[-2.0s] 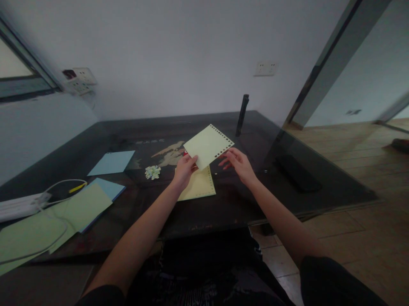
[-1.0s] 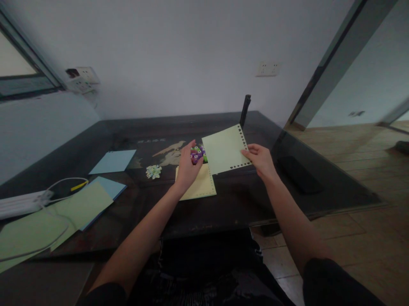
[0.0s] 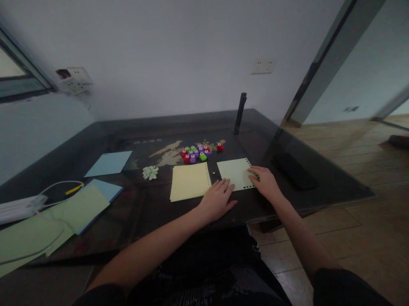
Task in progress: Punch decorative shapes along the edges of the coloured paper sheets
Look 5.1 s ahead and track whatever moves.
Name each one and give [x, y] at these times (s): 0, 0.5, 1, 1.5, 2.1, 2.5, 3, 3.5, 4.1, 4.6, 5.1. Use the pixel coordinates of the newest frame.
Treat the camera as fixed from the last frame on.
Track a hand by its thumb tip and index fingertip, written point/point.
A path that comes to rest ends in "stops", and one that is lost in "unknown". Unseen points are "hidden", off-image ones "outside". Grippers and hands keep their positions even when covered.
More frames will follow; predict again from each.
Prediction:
yellow punched paper sheet: [190, 181] [190, 181] [190, 181] [190, 181] [190, 181] [190, 181] [186, 181] [183, 174] [187, 158] stops
left hand: [236, 202]/[234, 186] [236, 202]/[233, 187] [236, 202]/[233, 187] [201, 168]/[205, 165] [187, 174]/[185, 165] [186, 175]/[184, 165] [182, 171]/[185, 165] [178, 161]/[175, 155] [184, 165]/[185, 167] stops
right hand: [250, 175]/[247, 171] [250, 176]/[248, 170] [249, 176]/[247, 170] [236, 166]/[234, 160] [203, 171]/[203, 163] [203, 172]/[201, 163] [203, 172]/[203, 164] [200, 170]/[200, 169] [203, 160]/[202, 159] [203, 165]/[202, 162] [203, 164]/[203, 162]

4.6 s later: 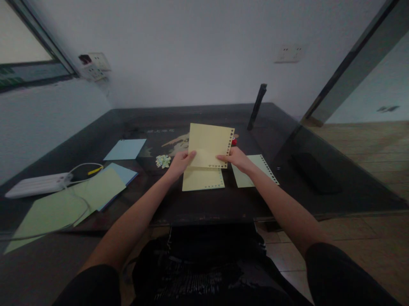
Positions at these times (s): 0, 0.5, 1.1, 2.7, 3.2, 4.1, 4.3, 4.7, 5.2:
yellow punched paper sheet: [210, 146] [210, 146] [210, 146] [212, 146] [236, 137] [244, 135] stops
left hand: [196, 152]/[198, 159] [197, 153]/[197, 159] [198, 155]/[198, 159] [200, 156]/[200, 161] [200, 156]/[201, 161] [201, 147]/[203, 144] [199, 142]/[201, 140] [203, 144]/[203, 144] [204, 145]/[203, 146]
right hand: [217, 158]/[215, 155] [217, 157]/[216, 155] [217, 156]/[217, 154] [221, 156]/[220, 155] [241, 150]/[239, 148] [245, 148]/[244, 145] stops

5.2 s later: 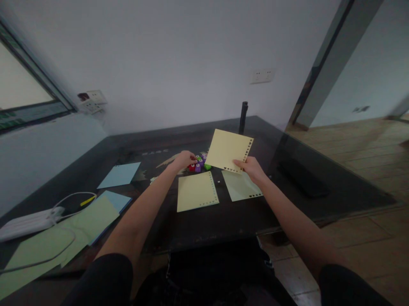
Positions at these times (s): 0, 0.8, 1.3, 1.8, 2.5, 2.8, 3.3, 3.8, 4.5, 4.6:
yellow punched paper sheet: [229, 150] [233, 148] [227, 150] [228, 147] [223, 151] [219, 153] [218, 154] [220, 154] stops
small purple craft punch: hidden [208, 168] [214, 176] stops
left hand: [197, 162]/[196, 163] [203, 165]/[207, 166] [213, 176]/[215, 171] [220, 178]/[217, 172] [217, 176]/[215, 173] stops
right hand: [233, 161]/[232, 159] [233, 161]/[233, 158] [227, 164]/[227, 161] [227, 163]/[228, 160] [224, 167]/[225, 164] [224, 166]/[224, 165] [221, 170]/[222, 167] stops

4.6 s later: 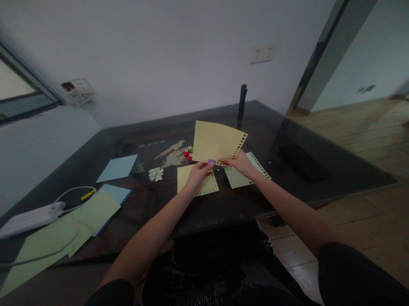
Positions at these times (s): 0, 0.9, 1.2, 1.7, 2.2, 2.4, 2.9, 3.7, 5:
left hand: [214, 163]/[213, 163] [214, 164]/[213, 163] [215, 164]/[213, 164] [214, 164]/[213, 163] [213, 163]/[213, 163] [213, 163]/[213, 164] [216, 162]/[216, 164] [220, 163]/[221, 166] [221, 168]/[222, 167]

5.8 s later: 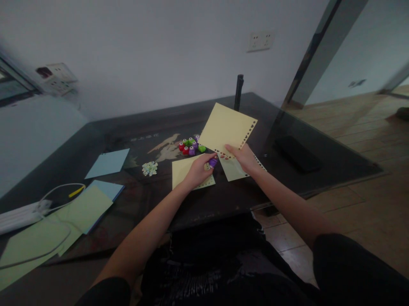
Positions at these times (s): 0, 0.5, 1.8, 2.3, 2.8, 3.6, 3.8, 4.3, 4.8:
yellow punched paper sheet: [228, 130] [224, 134] [269, 120] [257, 130] [258, 130] [237, 147] [237, 147] [239, 151] [240, 159]
small purple craft punch: [212, 162] [210, 163] [220, 147] [220, 138] hidden hidden hidden hidden [221, 140]
left hand: [212, 168]/[218, 155] [209, 169]/[213, 152] [224, 148]/[226, 145] [223, 141]/[223, 143] [224, 139]/[220, 133] [218, 152]/[218, 152] [217, 151]/[218, 153] [222, 157]/[218, 155] [225, 166]/[224, 164]
right hand: [225, 146]/[225, 143] [222, 147]/[220, 145] [260, 137]/[262, 132] [254, 145]/[254, 138] [255, 144]/[255, 138] [250, 146]/[248, 148] [252, 145]/[250, 147] [254, 146]/[253, 142] [253, 151]/[251, 145]

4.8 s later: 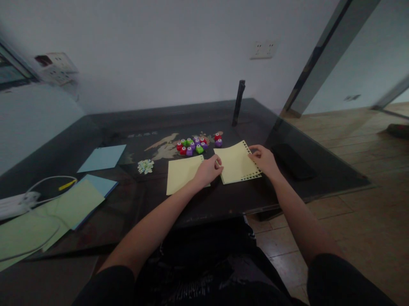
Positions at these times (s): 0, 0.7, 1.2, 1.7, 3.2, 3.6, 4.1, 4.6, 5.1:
left hand: [221, 169]/[220, 166] [221, 170]/[222, 168] [221, 171]/[223, 169] [221, 171]/[223, 169] [222, 171]/[223, 171] [222, 171]/[223, 171] [221, 171]/[223, 171] [205, 157]/[207, 157] [180, 162]/[180, 159]
right hand: [250, 156]/[248, 150] [251, 161]/[247, 153] [251, 162]/[247, 153] [251, 162]/[246, 156] [251, 163]/[246, 161] [251, 164]/[246, 161] [250, 164]/[246, 160] [247, 155]/[244, 153] [199, 159]/[198, 155]

